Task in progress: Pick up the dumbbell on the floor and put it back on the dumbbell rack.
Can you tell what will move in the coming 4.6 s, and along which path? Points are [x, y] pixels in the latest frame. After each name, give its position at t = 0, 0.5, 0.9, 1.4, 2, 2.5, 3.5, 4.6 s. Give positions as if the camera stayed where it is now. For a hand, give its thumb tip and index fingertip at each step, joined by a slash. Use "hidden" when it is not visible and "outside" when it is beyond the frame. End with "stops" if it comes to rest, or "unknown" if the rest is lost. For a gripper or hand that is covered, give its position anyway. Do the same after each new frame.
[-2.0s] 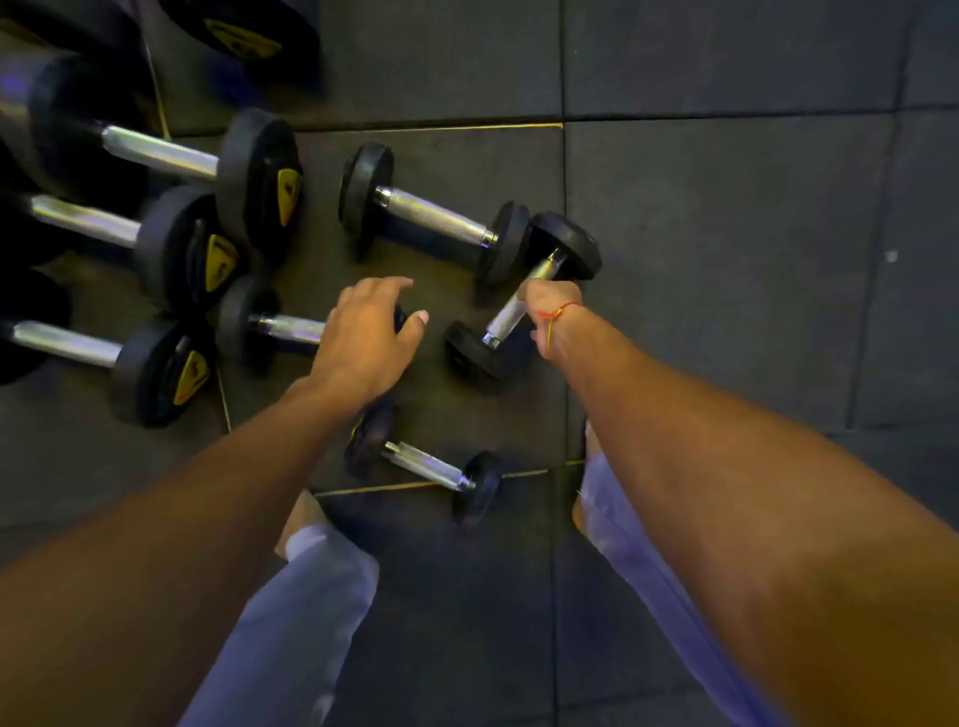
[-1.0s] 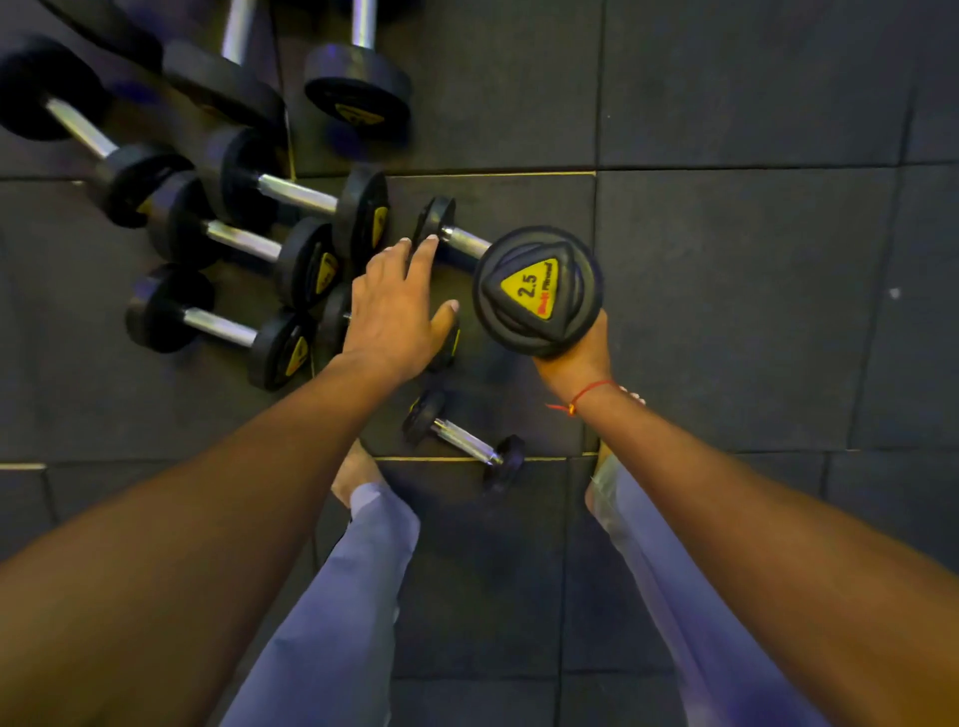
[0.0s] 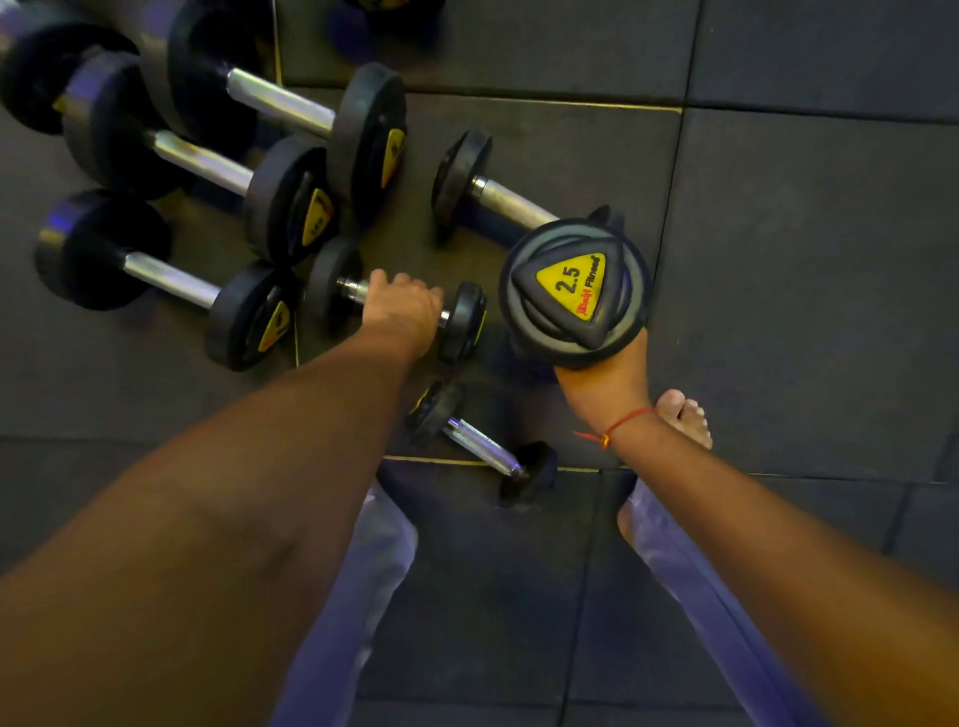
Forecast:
small black 2.5 dumbbell: [577, 306] [621, 286] [754, 122] hidden hidden hidden hidden hidden
small black 2.5 dumbbell: [397, 303] [404, 278] [171, 251] hidden hidden hidden hidden hidden
left hand: [424, 313]/[431, 295] [400, 311]/[389, 281] [188, 373]/[170, 277] unknown
right hand: [555, 334]/[557, 296] [610, 327]/[620, 271] unknown

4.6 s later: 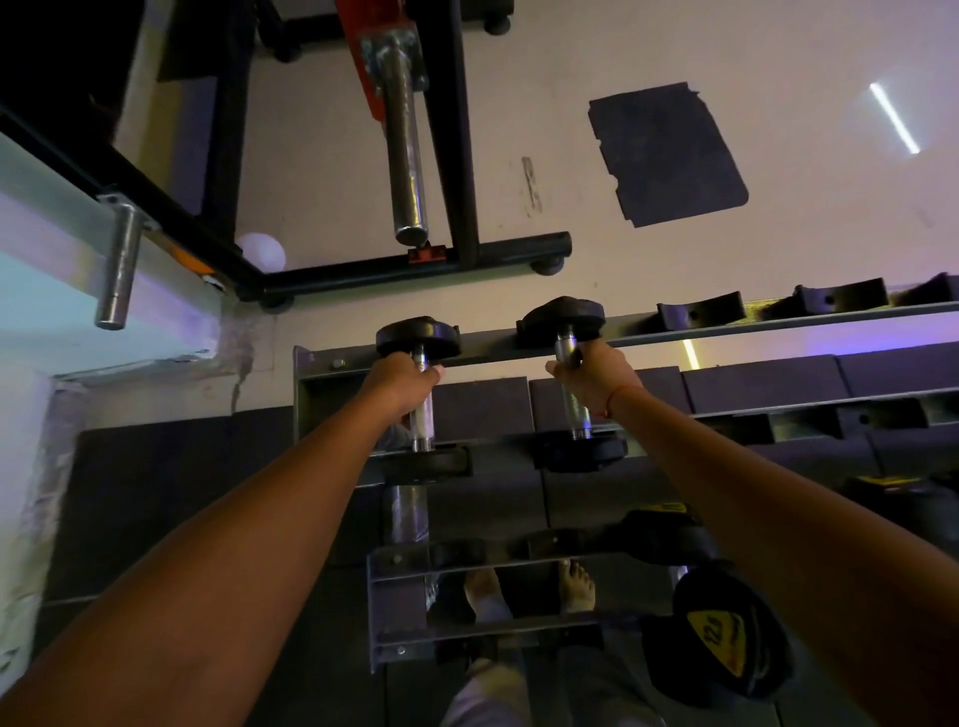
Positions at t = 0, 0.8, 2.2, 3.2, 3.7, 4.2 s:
small black 2.5 dumbbell: [572, 387] outside hidden hidden hidden hidden
small black 2.5 dumbbell: [421, 402] outside hidden hidden hidden hidden
left hand: [441, 366]/[429, 383] outside/[876, 584] unknown
right hand: [549, 361]/[564, 370] outside unknown

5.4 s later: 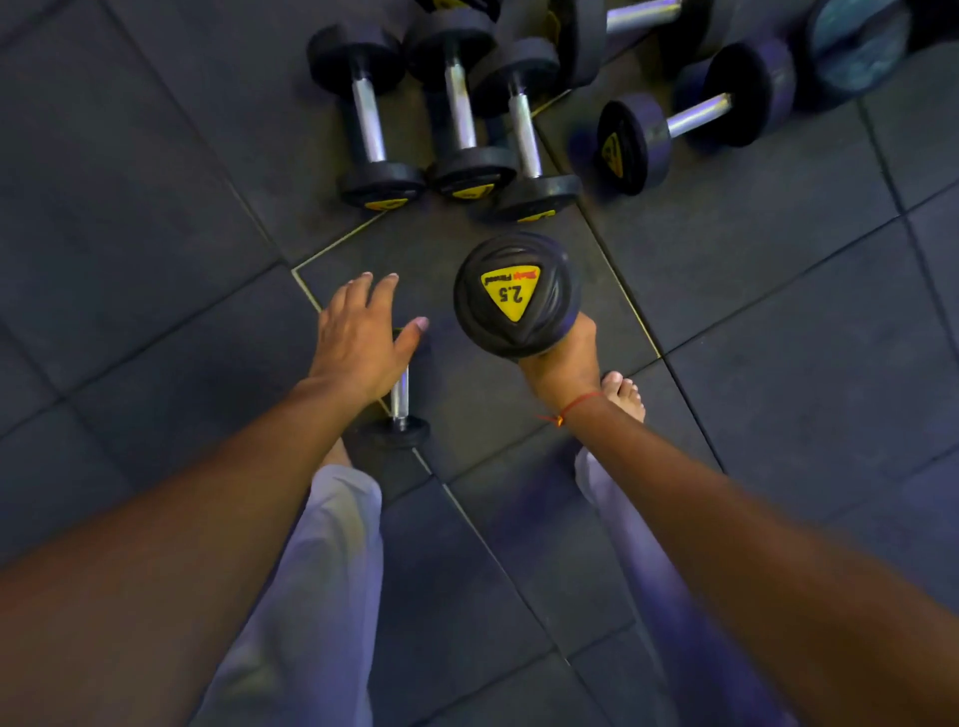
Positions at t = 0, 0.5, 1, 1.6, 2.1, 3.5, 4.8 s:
small black 2.5 dumbbell: [523, 307] [502, 335] [497, 328] [484, 281] hidden hidden hidden
small black 2.5 dumbbell: [400, 390] [402, 384] [410, 376] [364, 300] outside hidden hidden
left hand: [420, 317]/[387, 273] [405, 381]/[388, 383] [422, 371]/[411, 371] [334, 314]/[344, 306] unknown
right hand: [521, 329]/[521, 315] [497, 349]/[501, 341] [491, 340]/[498, 329] [481, 308]/[490, 280] unknown

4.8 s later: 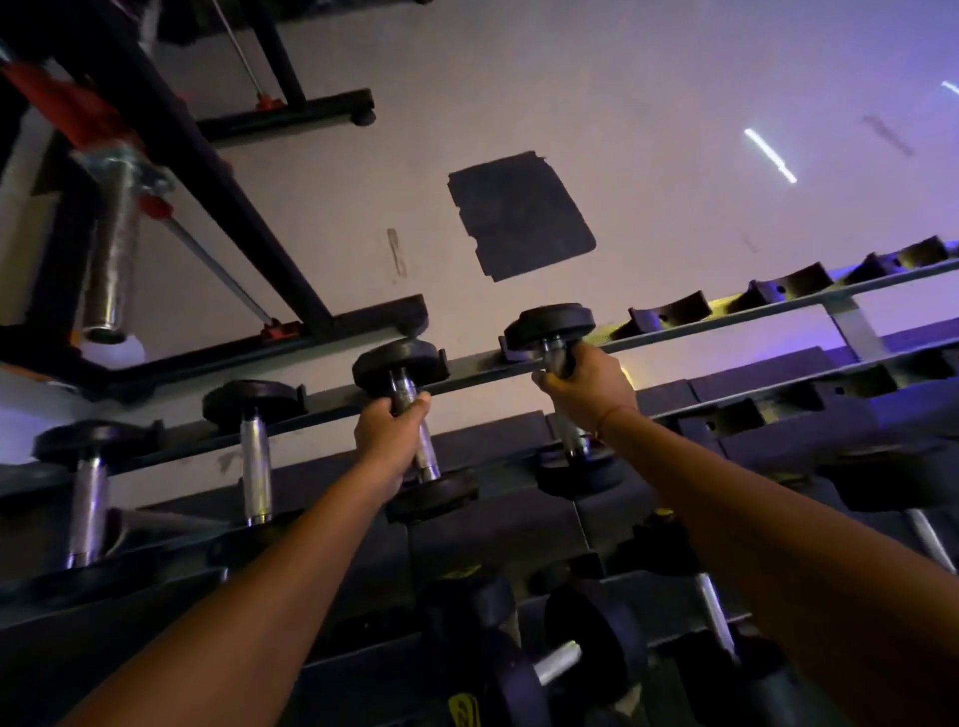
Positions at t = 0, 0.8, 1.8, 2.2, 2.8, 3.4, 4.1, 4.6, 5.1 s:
small black 2.5 dumbbell: [415, 427] [414, 428] [422, 451] stops
right hand: [537, 371]/[553, 370] [542, 398]/[568, 382] unknown

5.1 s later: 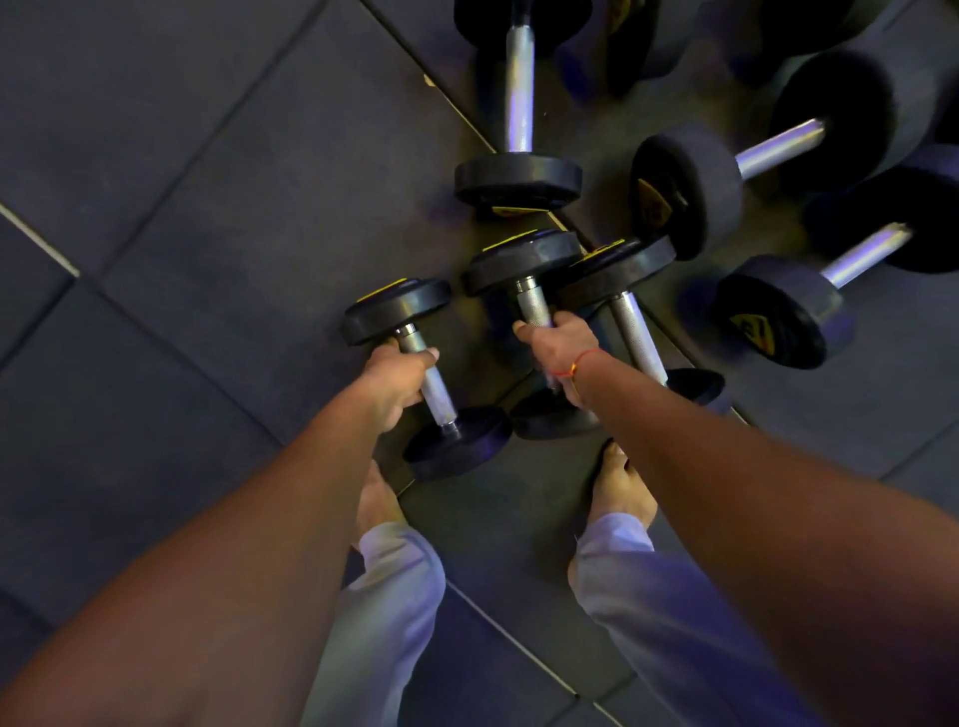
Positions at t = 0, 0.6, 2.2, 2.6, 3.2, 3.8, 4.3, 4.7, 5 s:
medium black 5 dumbbell: [427, 378] [392, 397] [384, 397] [190, 426] hidden hidden hidden hidden hidden
medium black 5 dumbbell: [539, 330] [503, 359] [521, 350] [381, 335] hidden hidden hidden hidden hidden
left hand: [437, 354]/[428, 348] [394, 366]/[388, 374] [390, 374]/[375, 383] unknown
right hand: [510, 320]/[528, 329] [473, 353]/[499, 341] [497, 361]/[497, 321] unknown

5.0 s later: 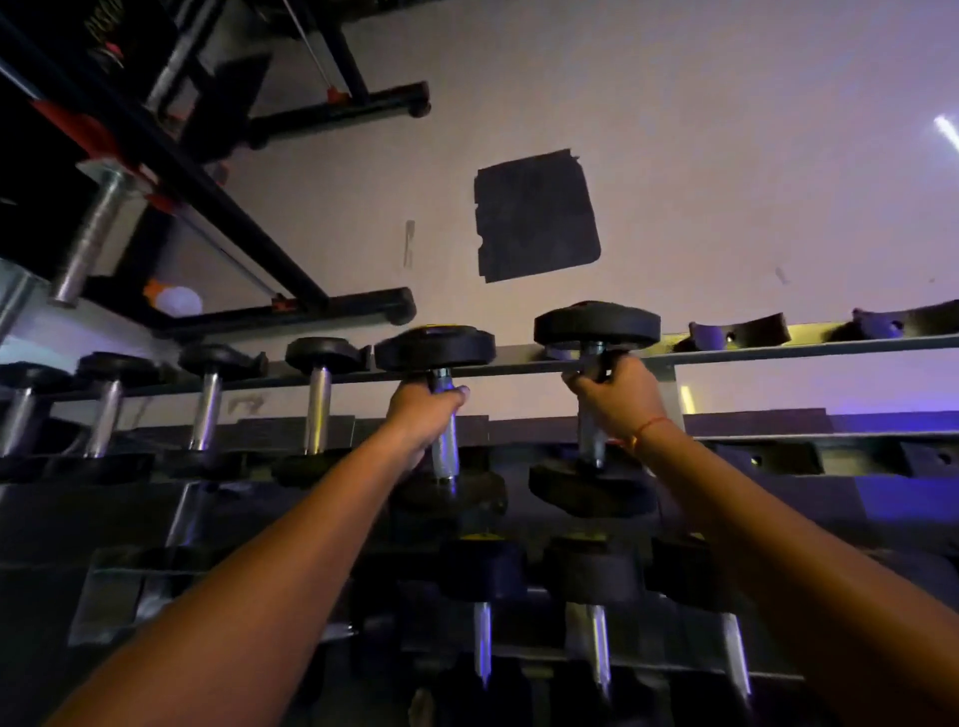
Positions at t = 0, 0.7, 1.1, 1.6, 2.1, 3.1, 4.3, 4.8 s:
medium black 5 dumbbell: [442, 421] [450, 405] [459, 383] [451, 338] [451, 338] hidden hidden hidden
medium black 5 dumbbell: [593, 406] [598, 403] [587, 409] [590, 433] [590, 433] hidden hidden hidden
left hand: [467, 389]/[460, 391] [467, 382]/[448, 385] [433, 447]/[411, 414] outside unknown
right hand: [567, 372]/[576, 374] [565, 366]/[583, 373] [559, 458]/[612, 422] unknown

